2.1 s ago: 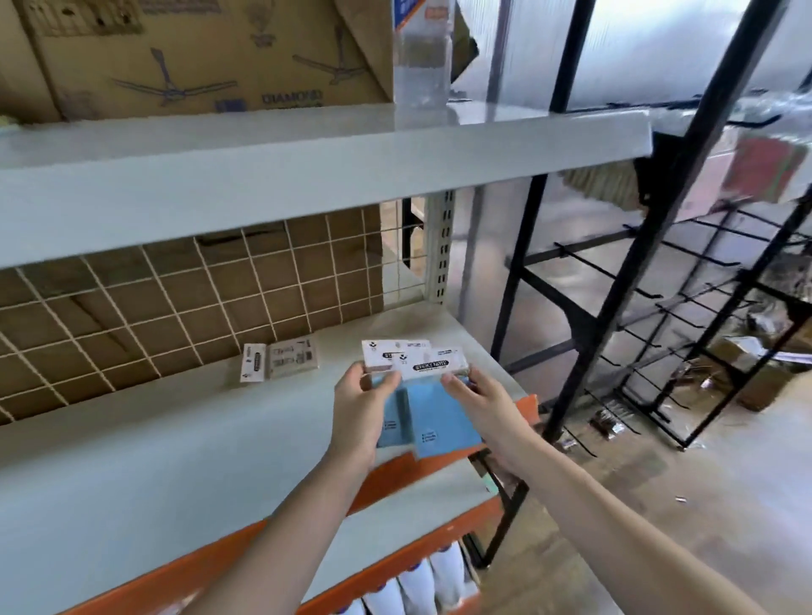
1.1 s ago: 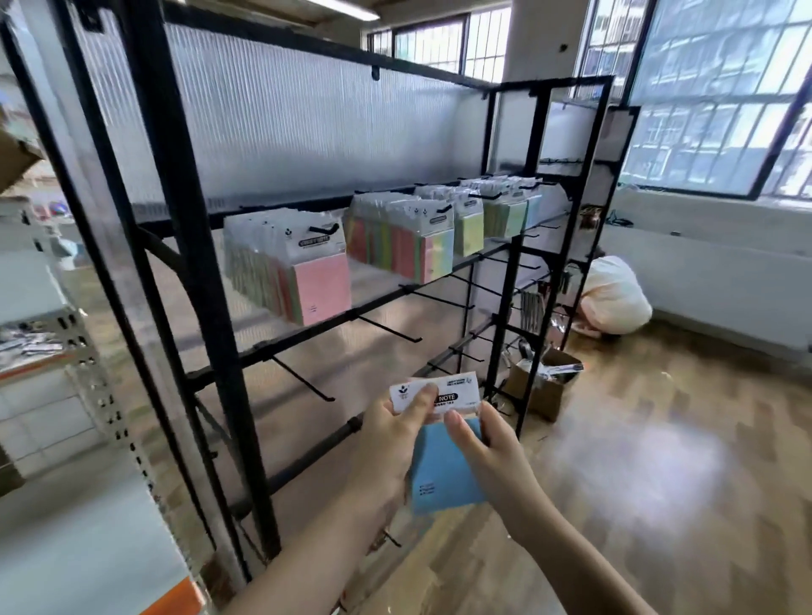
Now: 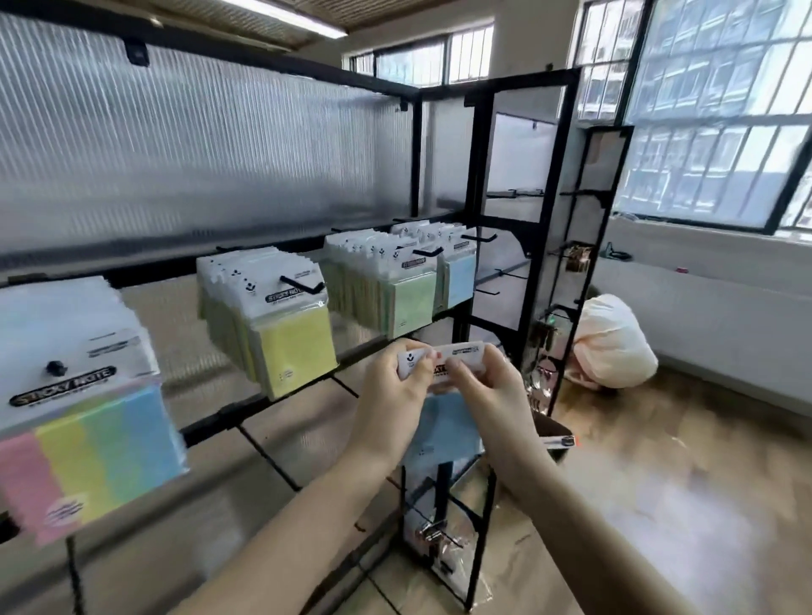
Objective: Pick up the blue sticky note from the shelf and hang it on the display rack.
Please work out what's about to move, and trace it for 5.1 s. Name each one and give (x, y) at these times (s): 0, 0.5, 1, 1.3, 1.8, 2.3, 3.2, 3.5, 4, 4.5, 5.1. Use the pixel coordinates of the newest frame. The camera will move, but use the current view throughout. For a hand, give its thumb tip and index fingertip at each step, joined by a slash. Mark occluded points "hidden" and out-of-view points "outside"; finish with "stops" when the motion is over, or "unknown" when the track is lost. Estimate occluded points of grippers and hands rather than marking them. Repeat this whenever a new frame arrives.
blue sticky note pack: (443, 408) (501, 285) (498, 267) (490, 272) (471, 264) (466, 272) stops
left hand: (436, 348)/(442, 357) (491, 243)/(489, 248) (487, 230)/(487, 234) (472, 246)/(466, 240) (459, 256)/(444, 265) (460, 324)/(447, 330) outside unknown
right hand: (444, 358)/(449, 366) (493, 248)/(508, 258) (493, 233)/(500, 242) (486, 239)/(491, 245) (472, 248)/(477, 245) (483, 308)/(487, 318) outside unknown

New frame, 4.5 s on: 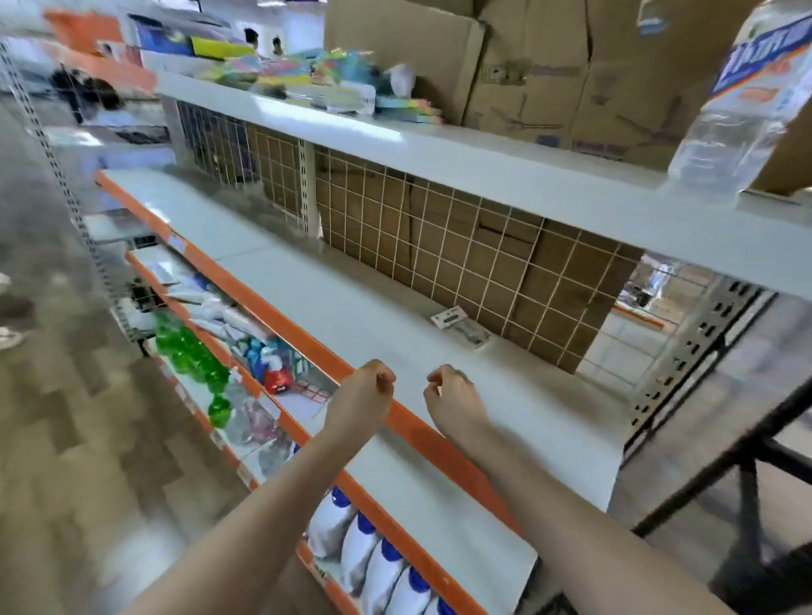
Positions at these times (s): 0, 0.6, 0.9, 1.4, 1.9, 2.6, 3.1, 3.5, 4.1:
blue sticky note pack: (461, 327) (457, 321) (459, 330) (440, 339) (464, 375) outside hidden hidden hidden
left hand: (378, 378)/(391, 379) (360, 311)/(372, 313) (372, 313)/(384, 316) (401, 332)/(414, 328) (454, 350)/(456, 344) outside unknown
right hand: (435, 384)/(431, 376) (436, 323)/(461, 319) (441, 328)/(461, 325) (438, 344)/(445, 339) (488, 365)/(475, 362) outside unknown

